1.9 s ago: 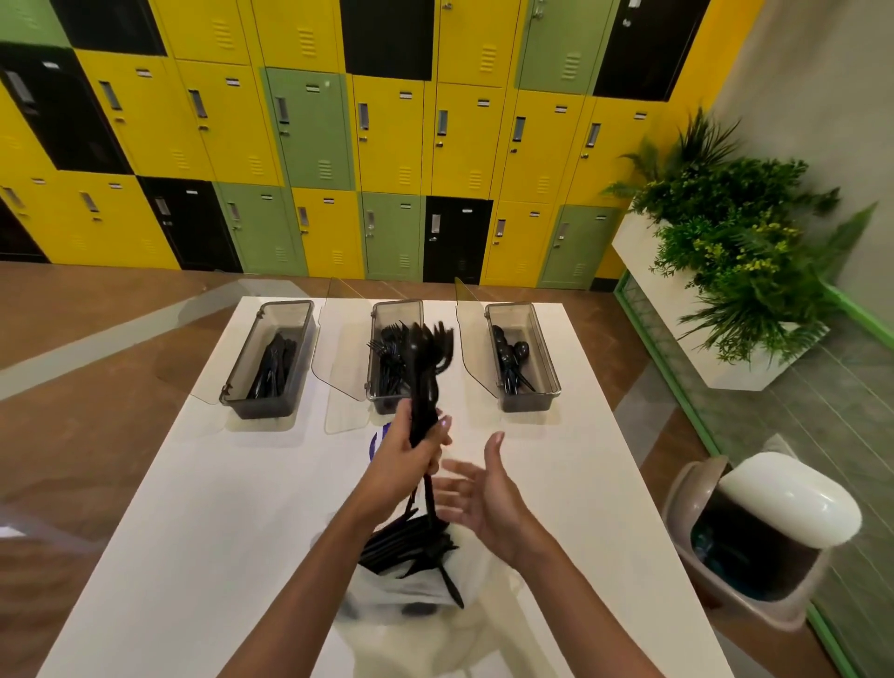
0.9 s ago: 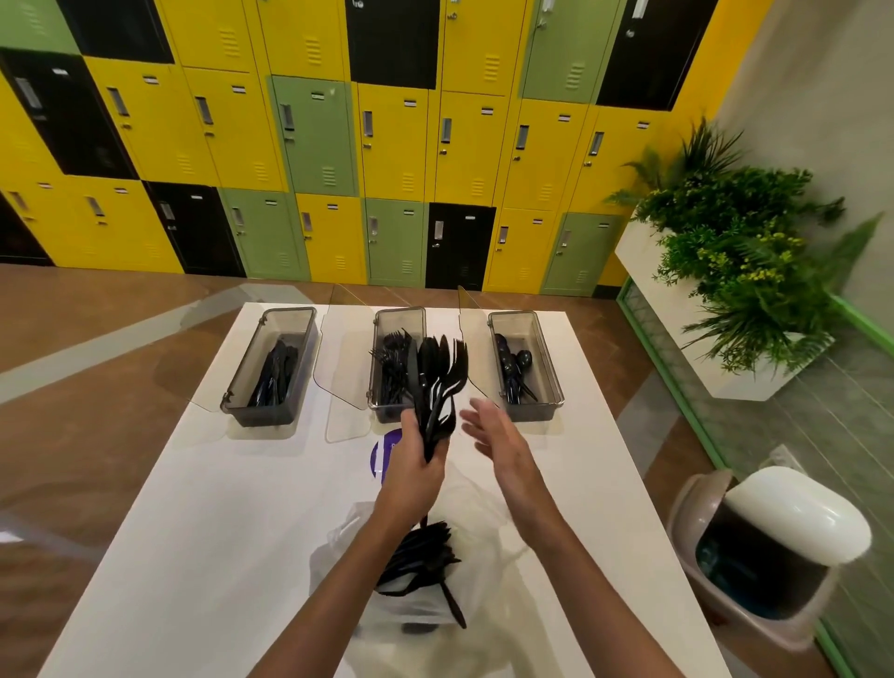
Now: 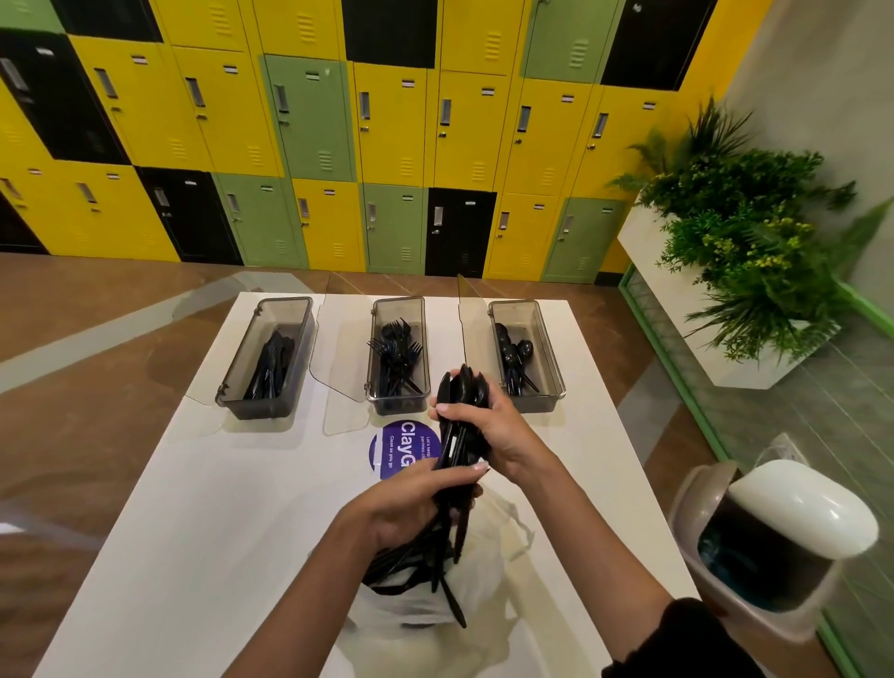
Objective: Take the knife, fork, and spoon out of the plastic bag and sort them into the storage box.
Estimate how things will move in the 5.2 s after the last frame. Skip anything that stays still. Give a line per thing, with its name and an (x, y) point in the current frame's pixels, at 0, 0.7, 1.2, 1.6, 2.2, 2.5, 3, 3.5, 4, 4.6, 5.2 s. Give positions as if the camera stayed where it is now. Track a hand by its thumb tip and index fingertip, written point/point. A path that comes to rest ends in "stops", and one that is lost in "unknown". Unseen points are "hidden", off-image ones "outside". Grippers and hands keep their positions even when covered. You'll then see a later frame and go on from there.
bunch of black plastic cutlery: (458, 454) (456, 453) (435, 428) (426, 421) (418, 423) (417, 423) (418, 423) (424, 419) (406, 407) (345, 396) (342, 394)
bunch of black plastic forks: hidden hidden hidden hidden (481, 418) (494, 455) (489, 448) (487, 429) (448, 416) (423, 335) (391, 349)
left hand: (496, 476)/(488, 474) (496, 477)/(491, 454) (475, 438)/(472, 424) (462, 425)/(458, 418) (438, 414)/(444, 406) (436, 408)/(443, 406) (443, 414)/(448, 407) (455, 418)/(454, 426) (425, 398)/(437, 419) (358, 378)/(372, 386) (356, 379)/(369, 387)
right hand: (439, 416)/(444, 383) (429, 427)/(430, 395) (441, 403)/(439, 404) (459, 392)/(468, 399) (501, 372)/(495, 371) (453, 395)/(451, 414) (471, 393)/(457, 412) (447, 373)/(459, 394) (445, 369)/(438, 381) (417, 299)/(405, 310) (379, 316)/(383, 331)

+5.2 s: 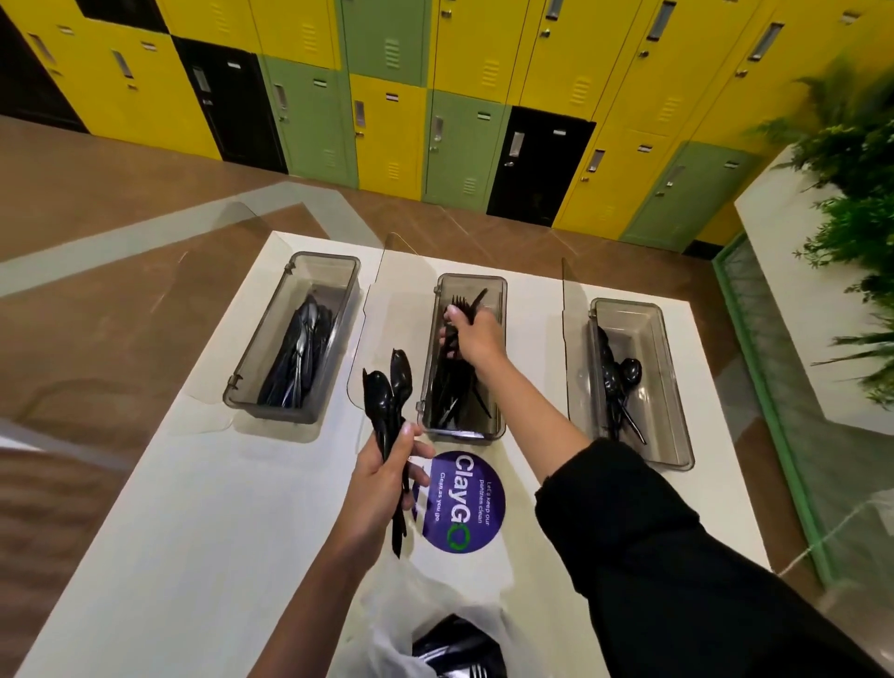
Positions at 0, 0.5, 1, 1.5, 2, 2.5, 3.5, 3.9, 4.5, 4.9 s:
bunch of black plastic cutlery: (390, 440) (412, 445) (445, 474) (450, 513) (486, 572) (540, 598) hidden hidden hidden hidden
bunch of black plastic forks: (455, 350) (461, 355) (476, 364) (476, 364) hidden hidden hidden hidden hidden hidden
bunch of black plastic spoons: hidden hidden (490, 409) (562, 462) (606, 590) (651, 619) (641, 390) (661, 388) hidden hidden
black plastic spoon: hidden hidden hidden hidden hidden hidden (588, 453) (602, 444) (636, 395) hidden
black plastic knife: hidden hidden hidden hidden hidden hidden (561, 469) (580, 463) (568, 456) (512, 481)
left hand: (411, 422)/(427, 433) (438, 424)/(443, 447) (471, 457)/(490, 442) (477, 493)/(505, 471) (518, 533)/(539, 498) (584, 576)/(601, 528) (590, 450)/(600, 456) (608, 441)/(615, 451) (577, 451)/(584, 475) (521, 461)/(535, 480)
right hand: (448, 306)/(449, 325) (456, 321)/(465, 313) (474, 405)/(470, 397) (548, 412)/(534, 417) (541, 520)/(542, 528) (603, 523)/(587, 548) (639, 366)/(649, 351) (612, 416)/(594, 420) (654, 365)/(661, 357) (524, 428)/(524, 423)

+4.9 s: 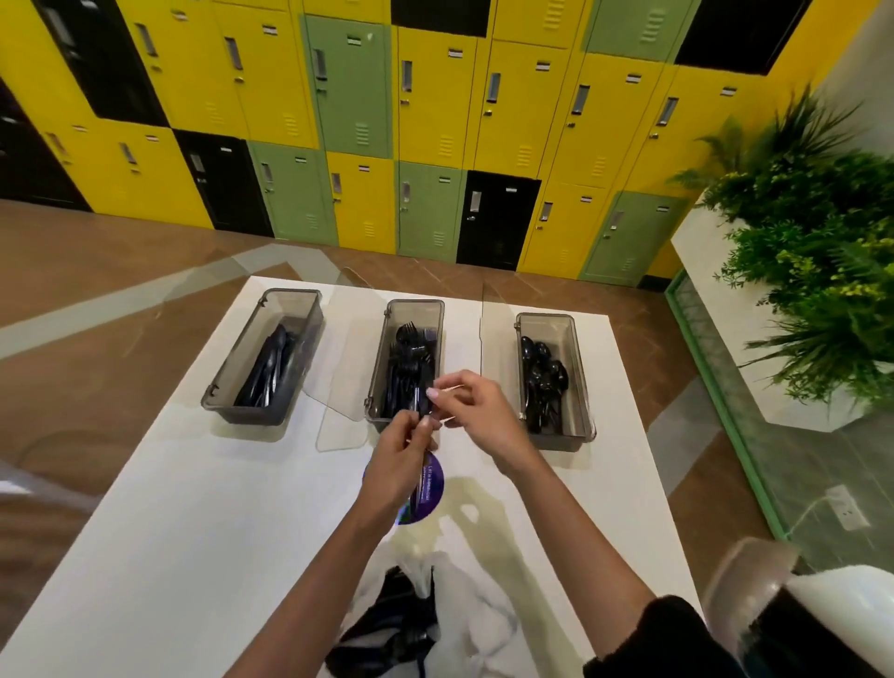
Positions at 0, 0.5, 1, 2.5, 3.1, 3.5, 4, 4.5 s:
white plastic bag: (426, 615) (426, 615) (426, 615) (404, 591) (408, 607) (407, 602) stops
black plastic knife: (422, 433) (294, 333) (268, 367) hidden hidden hidden hidden hidden
bunch of black plastic cutlery, mostly knives: hidden hidden hidden (409, 618) (412, 613) (412, 606) (410, 594) (395, 566)
left hand: (428, 417)/(439, 431) (245, 432)/(263, 443) (226, 400)/(229, 419) (408, 652)/(398, 584) (388, 630)/(399, 567) (386, 609)/(395, 552) (375, 650)/(377, 586) (394, 576)/(391, 560)
right hand: (429, 392)/(431, 390) (306, 301)/(311, 300) (266, 338)/(282, 336) (449, 626)/(470, 582) (445, 636)/(463, 593) (440, 629)/(458, 601) (449, 614)/(463, 588) (490, 566)/(488, 568)

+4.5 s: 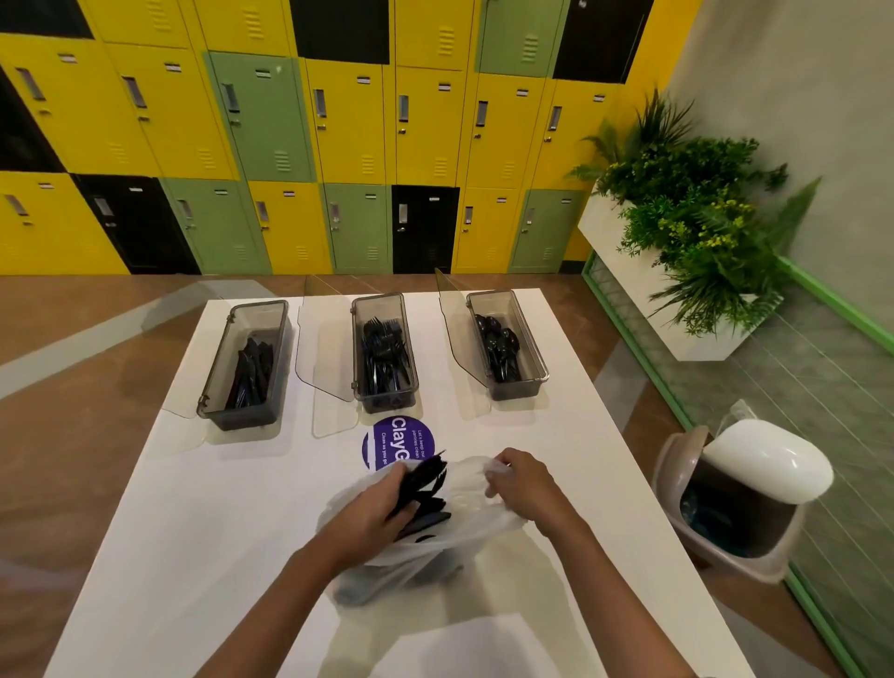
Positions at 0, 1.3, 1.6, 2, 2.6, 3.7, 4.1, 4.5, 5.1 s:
white plastic bag: (426, 531) (440, 563) stops
bunch of black plastic cutlery, mostly knives: (416, 492) (356, 428) (337, 395) (349, 393) (366, 398) (413, 396) (408, 394) (405, 391) (401, 418)
black plastic fork: hidden (427, 363) (394, 330) (379, 329) hidden hidden hidden hidden hidden
few black plastic spoons: hidden hidden hidden hidden hidden (460, 365) (514, 319) (502, 341) (492, 330)
left hand: (417, 499)/(412, 489) (374, 401)/(387, 407) (351, 365)/(367, 366) (361, 367)/(377, 368) (376, 365)/(397, 374) (421, 364)/(432, 362) (421, 369)/(431, 368) (414, 362)/(423, 364) (410, 385)/(436, 398)
right hand: (492, 472)/(490, 476) (442, 320)/(433, 328) (399, 298)/(395, 303) (368, 318)/(365, 332) (379, 324)/(377, 329) (436, 343)/(434, 361) (503, 290)/(503, 307) (497, 342)/(507, 332) (411, 378)/(409, 376)

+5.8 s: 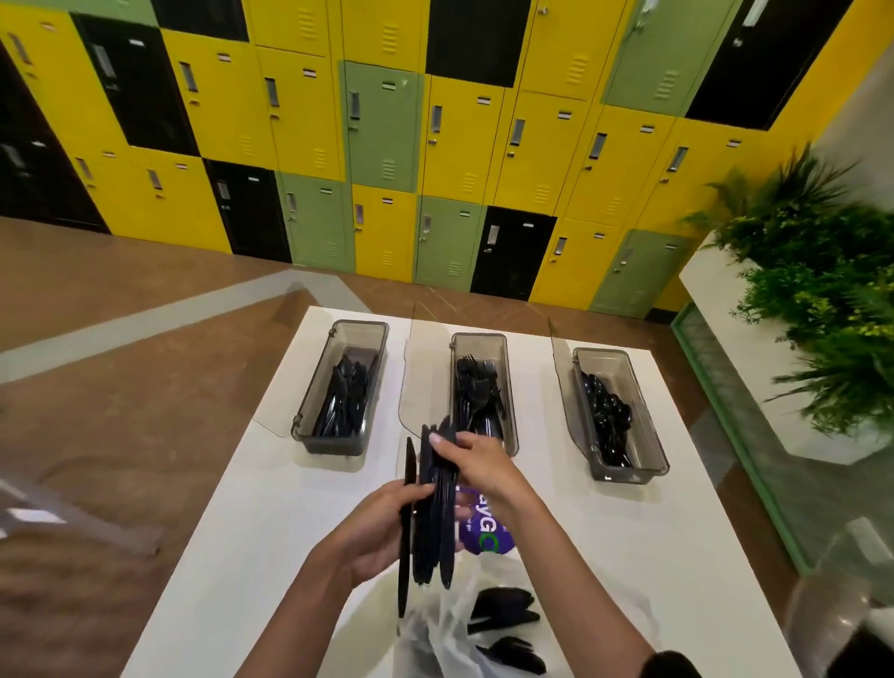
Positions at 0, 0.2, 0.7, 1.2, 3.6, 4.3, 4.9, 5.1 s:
white plastic bag: (482, 615) (482, 615) (482, 615) (482, 615) (493, 635) (510, 613) (517, 624) (523, 624)
bunch of black plastic cutlery, mostly knives: (430, 506) (393, 501) (348, 362) (344, 398) (357, 407) hidden hidden hidden
bunch of black plastic cutlery: (506, 626) (506, 626) hidden hidden (505, 639) (509, 618) (498, 587) (506, 583)
left hand: (438, 489)/(461, 488) (407, 478)/(427, 487) (343, 427)/(354, 440) (323, 432)/(304, 443) (499, 667)/(489, 603) (502, 653)/(517, 607) (491, 615)/(510, 556) (511, 610)/(523, 551)
right hand: (430, 436)/(425, 446) (371, 447)/(362, 460) (351, 330)/(341, 333) (343, 361)/(360, 351) (576, 661)/(569, 631) (566, 570)/(547, 576) (546, 618)/(549, 590) (540, 624)/(537, 585)

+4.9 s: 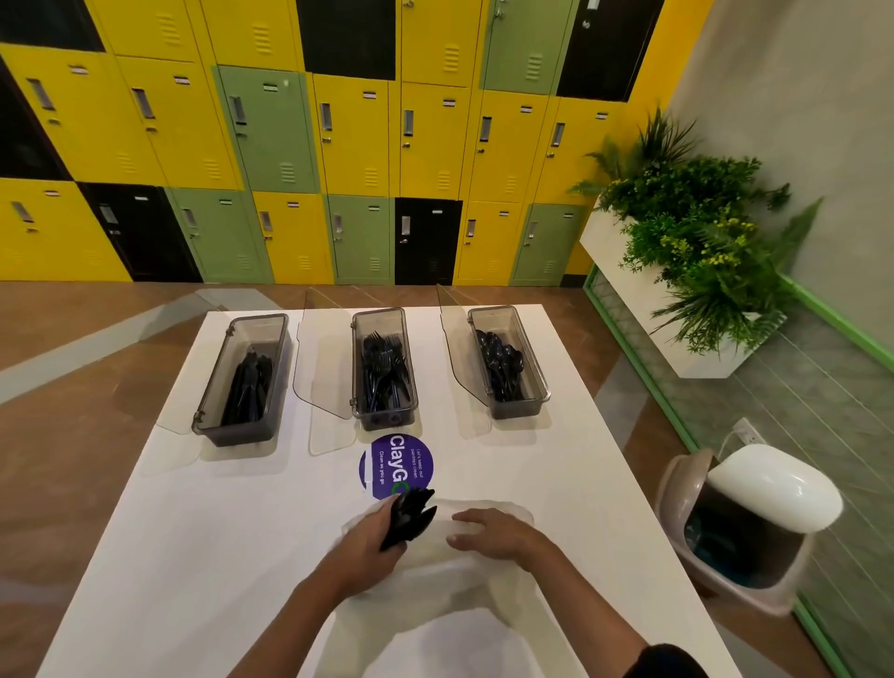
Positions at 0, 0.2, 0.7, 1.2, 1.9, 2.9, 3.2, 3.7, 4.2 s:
white plastic bag: (433, 552) (436, 549) (451, 571) (444, 583) (444, 583) (444, 583) (444, 583) (444, 583) hidden
bunch of black plastic cutlery: (405, 520) (409, 514) (382, 460) (369, 458) (349, 449) (345, 441) (340, 441) (397, 452) (430, 438)
few black plastic spoons: hidden hidden hidden hidden (450, 435) (451, 467) (482, 452) (482, 442) (509, 373)
left hand: (397, 542)/(411, 491) (412, 532)/(419, 482) (400, 437)/(406, 447) (378, 420)/(383, 438) (355, 412)/(359, 425) (341, 409)/(347, 421) (337, 415)/(342, 421) (420, 421)/(413, 448) (451, 424)/(456, 414)
right hand: (446, 533)/(454, 515) (441, 539)/(440, 511) (445, 584)/(448, 523) (408, 538)/(420, 482) (465, 427)/(456, 427) (401, 475)/(411, 463) (440, 440)/(447, 438) (471, 400)/(461, 412) (501, 362)/(496, 358)

